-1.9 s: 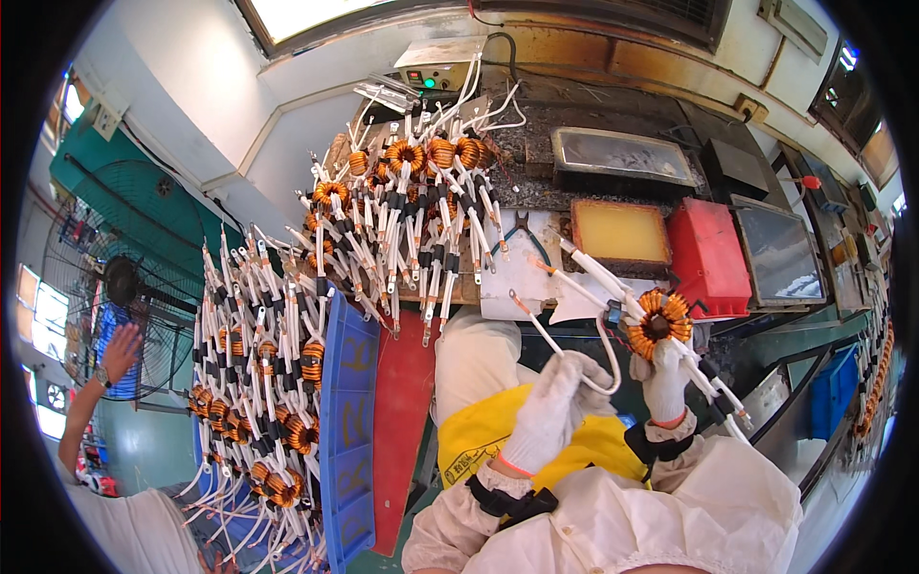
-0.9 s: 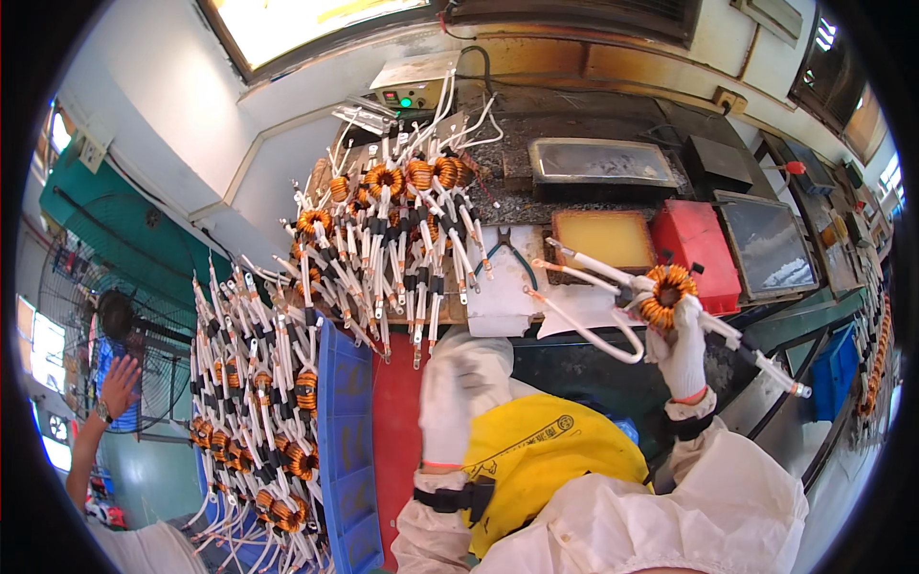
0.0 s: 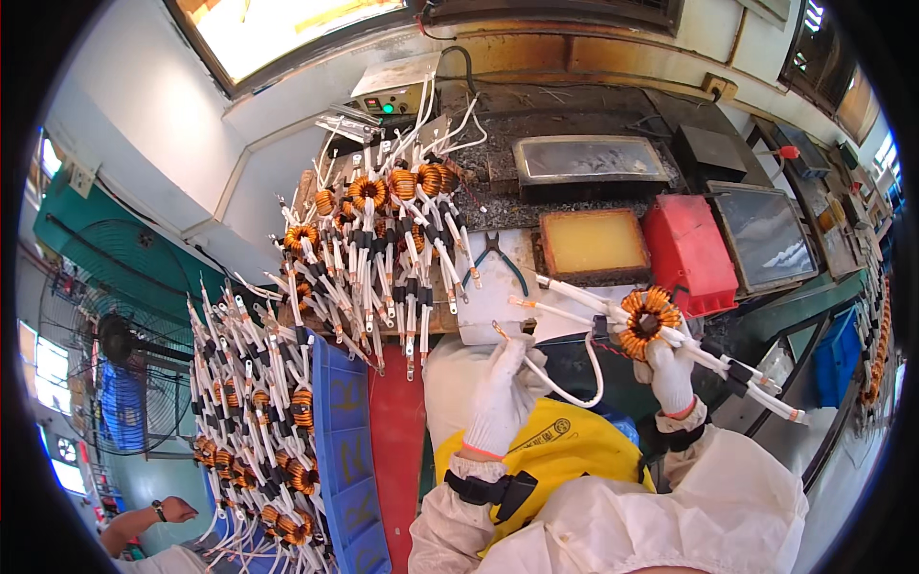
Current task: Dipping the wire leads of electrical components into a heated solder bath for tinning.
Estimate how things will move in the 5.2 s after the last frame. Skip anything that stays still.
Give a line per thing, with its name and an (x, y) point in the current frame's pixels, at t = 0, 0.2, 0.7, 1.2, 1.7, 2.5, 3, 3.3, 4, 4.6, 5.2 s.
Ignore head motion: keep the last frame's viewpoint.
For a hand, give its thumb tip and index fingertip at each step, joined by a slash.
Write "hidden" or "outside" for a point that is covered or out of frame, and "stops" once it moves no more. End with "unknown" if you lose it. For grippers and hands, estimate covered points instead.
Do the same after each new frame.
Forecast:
copper toroidal coil with white leads: (649, 321) (653, 321) (656, 317) (679, 282) (679, 271) (675, 260) (700, 210) (690, 195) (680, 188) stops
left hand: (515, 341)/(526, 339) (514, 340)/(535, 342) (520, 341)/(543, 347) (373, 377)/(375, 373) (399, 406)/(383, 394) unknown
right hand: (649, 339)/(650, 314) (658, 333)/(655, 318) (657, 328)/(655, 310) (680, 291)/(681, 284) (674, 275)/(684, 268) (673, 263)/(678, 260) (716, 195)/(699, 198) (708, 181)/(686, 189) (698, 172)/(686, 181) (697, 167)/(685, 176) (692, 166)/(684, 175)

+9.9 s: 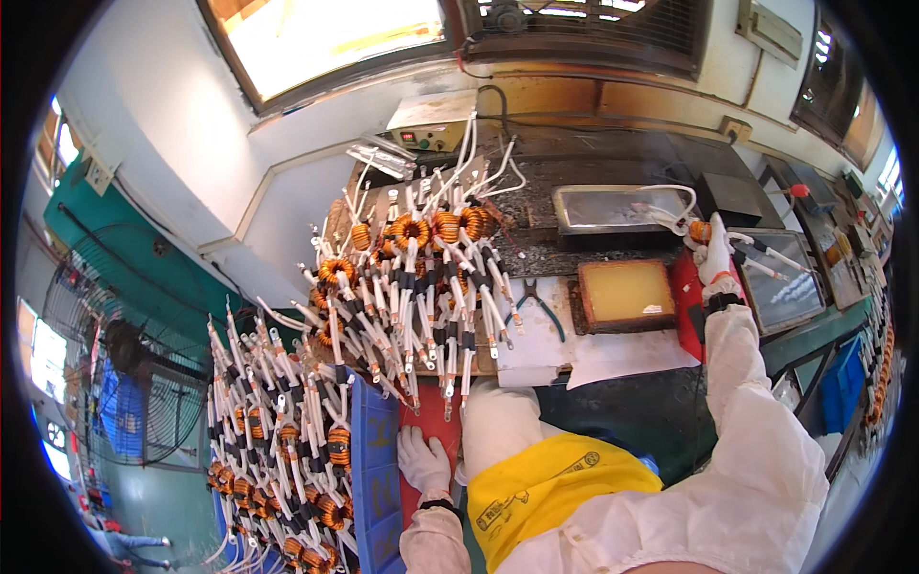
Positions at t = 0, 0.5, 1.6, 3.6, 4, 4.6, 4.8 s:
right hand: (715, 214)/(700, 223) (711, 215)/(699, 223) (705, 217)/(696, 224) (691, 224)/(686, 230) stops

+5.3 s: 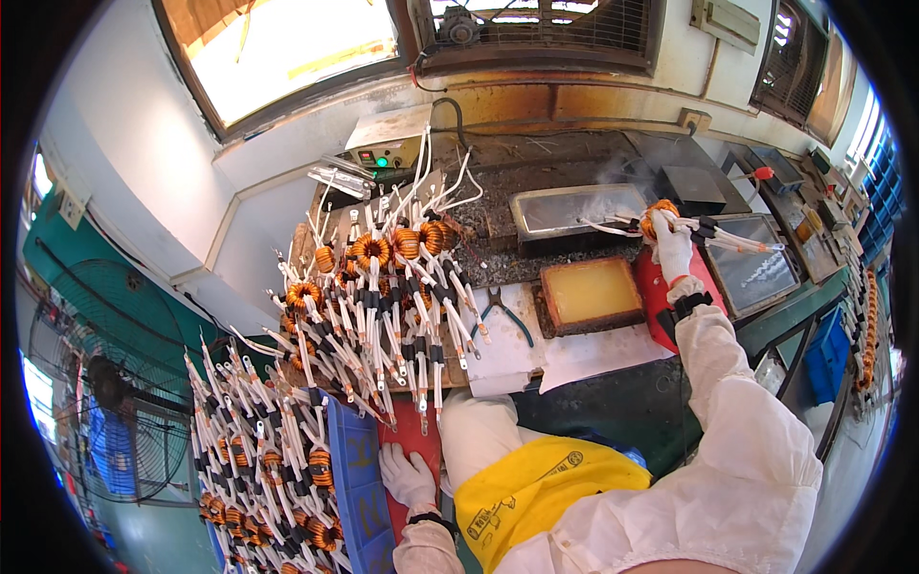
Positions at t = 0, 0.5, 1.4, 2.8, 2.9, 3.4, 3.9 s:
copper toroidal coil with white leads: (659, 220) (670, 220) (680, 221) (703, 299) (691, 309) (672, 333) (648, 328)
left hand: (412, 456)/(396, 446) (411, 456)/(396, 446) (412, 454)/(395, 444) (467, 420)/(464, 413) (568, 409)/(565, 399) (677, 378)/(676, 363) (662, 368)/(640, 357)
right hand: (655, 213)/(656, 223) (666, 212)/(668, 220) (682, 213)/(678, 220) (724, 294)/(705, 269) (710, 310)/(697, 285) (696, 337)/(687, 321) (714, 356)/(691, 362)

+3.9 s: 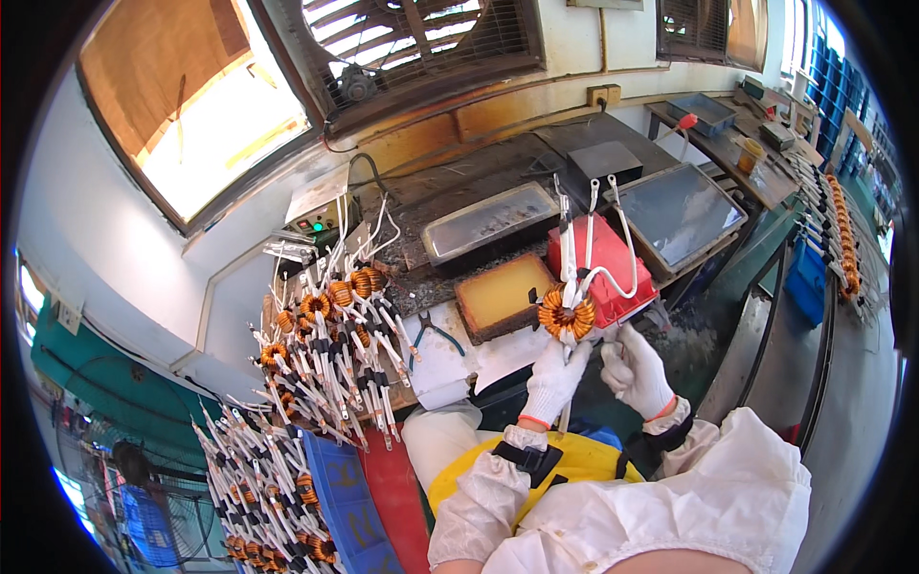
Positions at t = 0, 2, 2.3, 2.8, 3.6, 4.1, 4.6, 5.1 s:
copper toroidal coil with white leads: (566, 313) (610, 338) (615, 345) (629, 353) (466, 290) (302, 329) (300, 338) (292, 348)
left hand: (588, 347)/(569, 342) (618, 377)/(608, 375) (616, 384)/(605, 382) (625, 393)/(617, 392) (490, 319)/(495, 328) (320, 336)/(329, 353) (309, 345)/(312, 355) (322, 351)/(303, 365)
right hand: (633, 323)/(608, 335) (703, 322)/(688, 314) (733, 273)/(725, 265) (729, 253)/(723, 260) (691, 277)/(683, 278) (649, 273)/(642, 274) (635, 285)/(630, 287) (628, 291)/(623, 294)

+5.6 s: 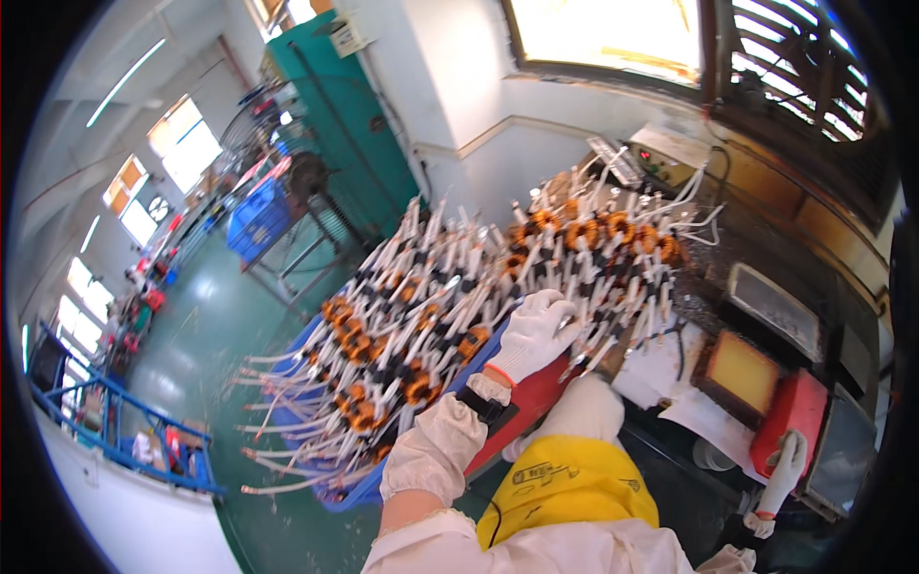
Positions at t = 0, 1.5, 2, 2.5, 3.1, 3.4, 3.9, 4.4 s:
copper toroidal coil with white leads: hidden (367, 417) (329, 395) (358, 445) (522, 453) (552, 462) (597, 459) (647, 455)
left hand: (571, 326)/(568, 309) (386, 412)/(375, 400) (342, 384)/(336, 377) (391, 426)/(382, 413) (534, 463)/(524, 457) (546, 473)/(537, 462) (564, 481)/(546, 444) (568, 460)/(579, 440)

